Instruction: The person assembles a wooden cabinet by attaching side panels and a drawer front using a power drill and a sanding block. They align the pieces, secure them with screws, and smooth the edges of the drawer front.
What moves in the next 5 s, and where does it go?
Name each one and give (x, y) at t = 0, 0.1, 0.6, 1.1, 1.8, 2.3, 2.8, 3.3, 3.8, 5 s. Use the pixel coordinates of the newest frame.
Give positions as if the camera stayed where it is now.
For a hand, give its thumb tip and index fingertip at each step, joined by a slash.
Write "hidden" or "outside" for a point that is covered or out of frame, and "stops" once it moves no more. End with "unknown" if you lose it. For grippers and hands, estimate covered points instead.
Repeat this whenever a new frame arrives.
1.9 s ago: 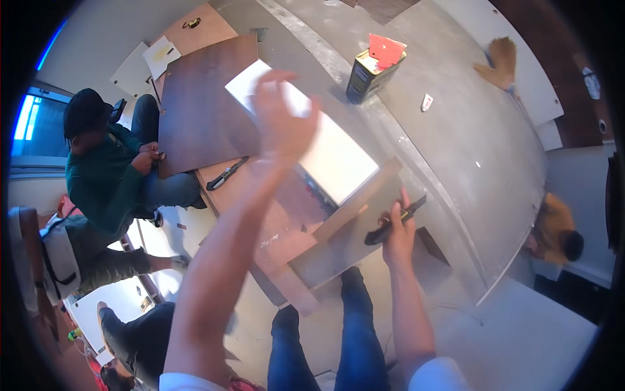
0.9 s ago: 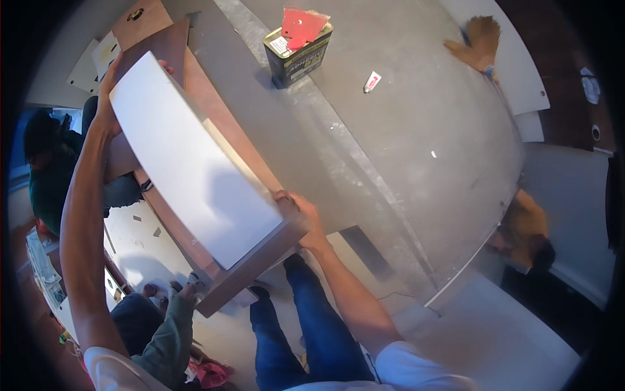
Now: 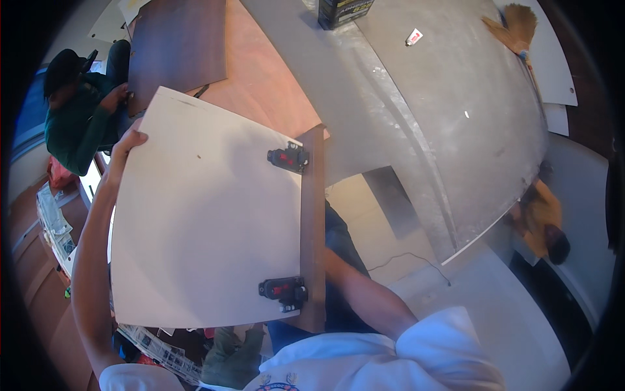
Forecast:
white drawer with brown wooden front: (217, 220) (208, 217) (199, 202) (182, 185) (194, 157) (193, 121) (209, 129) (209, 125) (215, 145) (223, 120)
black utility knife: hidden hidden hidden hidden hidden hidden (242, 253) (279, 240) (283, 232) (269, 165)
left hand: (143, 131)/(160, 117) (150, 129)/(166, 119) (190, 92)/(177, 112) (193, 69)/(176, 86) (225, 52)/(236, 62) (204, 32)/(211, 37) (177, 37)/(171, 39) (212, 225)/(202, 203) (217, 216)/(201, 195) (194, 204)/(198, 192)
right hand: (285, 209)/(273, 221) (275, 216)/(263, 227) (251, 225)/(240, 234) (234, 227)/(223, 236) (219, 218)/(209, 229) (204, 167)/(193, 178) (234, 221)/(236, 227) (275, 225)/(277, 230) (286, 216)/(282, 217) (268, 160)/(268, 174)

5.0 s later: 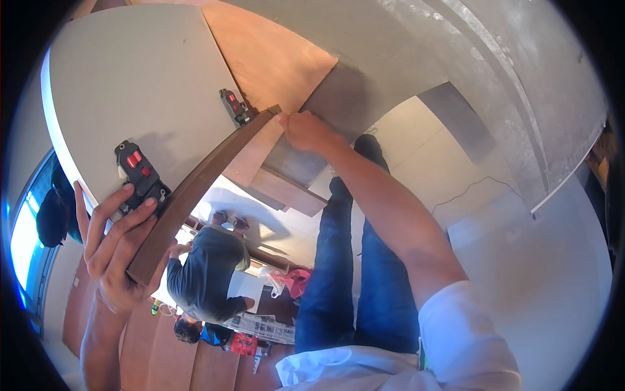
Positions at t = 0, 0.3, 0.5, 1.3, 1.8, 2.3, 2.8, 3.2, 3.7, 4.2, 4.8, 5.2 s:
white drawer with brown wooden front: (156, 112) (153, 107) (155, 110) (158, 104) (158, 112) (163, 115) (158, 116) (160, 115) (162, 120) (142, 88) (172, 80) (172, 80)
black utility knife: (284, 119) (282, 115) (286, 113) (287, 117) (286, 115) (293, 121) (282, 116) (292, 118) (296, 121) (307, 120) (321, 120) (335, 145)
left hand: (156, 238)/(149, 225) (156, 231)/(148, 218) (155, 226)/(145, 217) (148, 226)/(141, 213) (152, 228)/(142, 219) (156, 228)/(145, 220) (152, 231)/(143, 218) (153, 226)/(144, 215) (165, 230)/(128, 187) (170, 258)/(136, 262) (229, 265)/(226, 261) (205, 256)/(205, 251)
right hand: (279, 115)/(290, 130) (280, 112)/(292, 126) (280, 113)/(291, 121) (285, 114)/(294, 129) (281, 115)/(295, 128) (289, 121)/(306, 132) (278, 112)/(290, 124) (291, 121)/(307, 131) (277, 111)/(283, 122) (284, 93)/(293, 115) (296, 87)/(302, 104) (314, 119)/(319, 124)

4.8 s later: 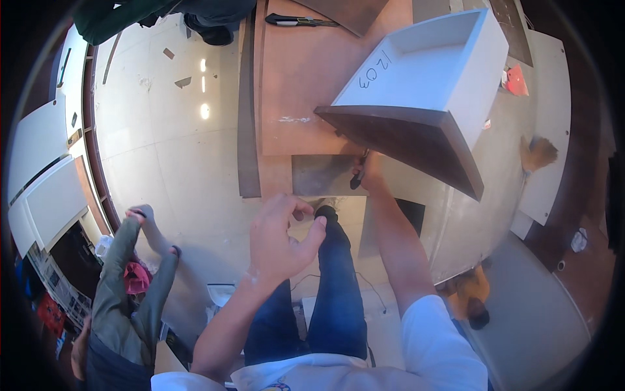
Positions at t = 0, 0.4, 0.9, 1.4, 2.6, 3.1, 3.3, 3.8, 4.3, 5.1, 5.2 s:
white drawer with brown wooden front: (425, 98) (425, 98) (425, 83) (396, 86) (184, 233) (175, 230) (216, 254) (357, 107) (391, 110) (418, 128) (420, 130)
black utility knife: (360, 170) (370, 193) (373, 249) (348, 239) (293, 205) (289, 210) (275, 218) (318, 241) (330, 240) stops
left hand: (318, 222)/(306, 215) (303, 193)/(301, 188) (488, 62)/(462, 78) (454, 59)/(422, 55) (82, 362)/(71, 295) unknown
right hand: (370, 142)/(361, 152) (379, 172)/(367, 174) (376, 234)/(365, 243) (340, 232)/(334, 231) (280, 205)/(273, 191) (278, 195)/(276, 194) (263, 221)/(257, 215) (317, 227)/(303, 225) (333, 224)/(316, 223) stops

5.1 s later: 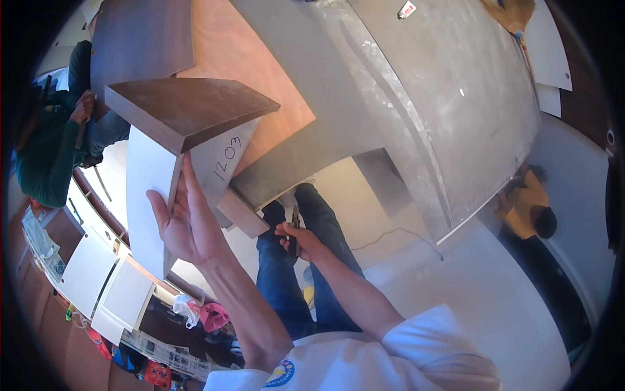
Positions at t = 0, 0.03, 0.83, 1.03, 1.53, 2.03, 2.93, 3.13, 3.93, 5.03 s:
white drawer with brown wooden front: (186, 156) (186, 157) (203, 179) (196, 175) (193, 192) (190, 168) (217, 176) (227, 183) (231, 128) (235, 129)
black utility knife: (294, 233) (294, 233) (302, 186) (294, 217) (289, 243) (286, 239) (309, 205) (287, 150) (251, 93) (249, 95)
left hand: (148, 195)/(154, 161) (148, 194)/(155, 159) (247, 268)/(203, 228) (219, 218)/(188, 159) (181, 195)/(141, 126) (189, 145)/(137, 95) (212, 160)/(159, 107) (224, 102)/(200, 42) (191, 72)/(181, 54) (195, 76)/(182, 60)
right hand: (284, 222)/(277, 227) (284, 222)/(277, 227) (296, 163)/(283, 169) (285, 202)/(284, 208) (285, 232)/(278, 239) (293, 220)/(279, 225) (319, 190)/(300, 192) (291, 144)/(281, 155) (257, 91)/(254, 105) (256, 91)/(253, 107)

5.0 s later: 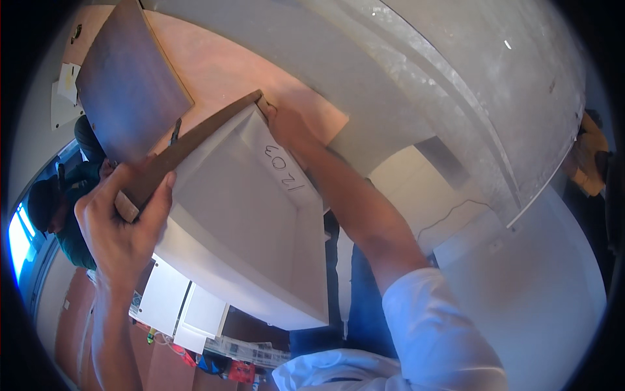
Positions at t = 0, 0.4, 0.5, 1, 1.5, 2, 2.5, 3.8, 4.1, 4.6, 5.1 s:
white drawer with brown wooden front: (239, 205) (245, 212) (247, 214) (245, 209) (240, 214) (245, 214) (251, 229) (254, 236) (254, 236) (257, 238) (250, 236)
black utility knife: (266, 111) (269, 118) (267, 118) (262, 102) (266, 111) (282, 107) (319, 151) (362, 335) (373, 329) (354, 297) (339, 288)
left hand: (163, 179)/(143, 163) (172, 185)/(150, 171) (176, 192)/(156, 175) (159, 180)/(125, 166) (161, 176)/(135, 158) (165, 178)/(146, 167) (186, 188)/(160, 170) (260, 302)/(260, 300) (244, 299)/(232, 293) (279, 325)/(261, 307) (132, 236)/(130, 219)
right hand: (270, 106)/(275, 121) (273, 112)/(279, 128) (273, 109)/(278, 124) (266, 99)/(271, 115) (268, 107)/(278, 121) (284, 112)/(290, 121) (317, 163)/(326, 155) (348, 334)/(357, 323) (357, 327)/(372, 327) (332, 301)/(337, 280) (323, 296)/(331, 281)

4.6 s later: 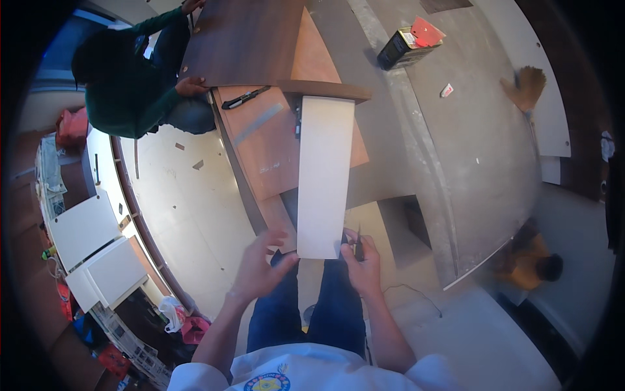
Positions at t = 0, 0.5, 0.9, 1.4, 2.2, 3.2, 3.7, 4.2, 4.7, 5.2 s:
white drawer with brown wooden front: (324, 166) (314, 165) (329, 166) (323, 160) (319, 162) (317, 156) (306, 159) (293, 207) (291, 208) (289, 197)
black utility knife: (358, 247) (345, 242) (353, 245) (358, 243) (360, 248) (340, 245) (339, 248) (383, 218) (347, 244) (332, 239)
left hand: (289, 248)/(280, 226) (270, 89)/(268, 84) (282, 90)/(278, 84) (283, 79)/(291, 79) (270, 107)/(271, 101) (342, 172)/(302, 128) (325, 182)/(303, 126) (271, 227)/(229, 154) (296, 196)/(281, 138) (332, 145)/(314, 129)
right hand: (341, 245)/(347, 233) (333, 241)/(338, 237) (338, 244)/(341, 238) (342, 240)/(346, 235) (346, 240)/(350, 240) (320, 248)/(329, 241) (323, 244)/(332, 243) (363, 219)/(368, 223) (332, 250)/(345, 247) (319, 244)/(326, 240)

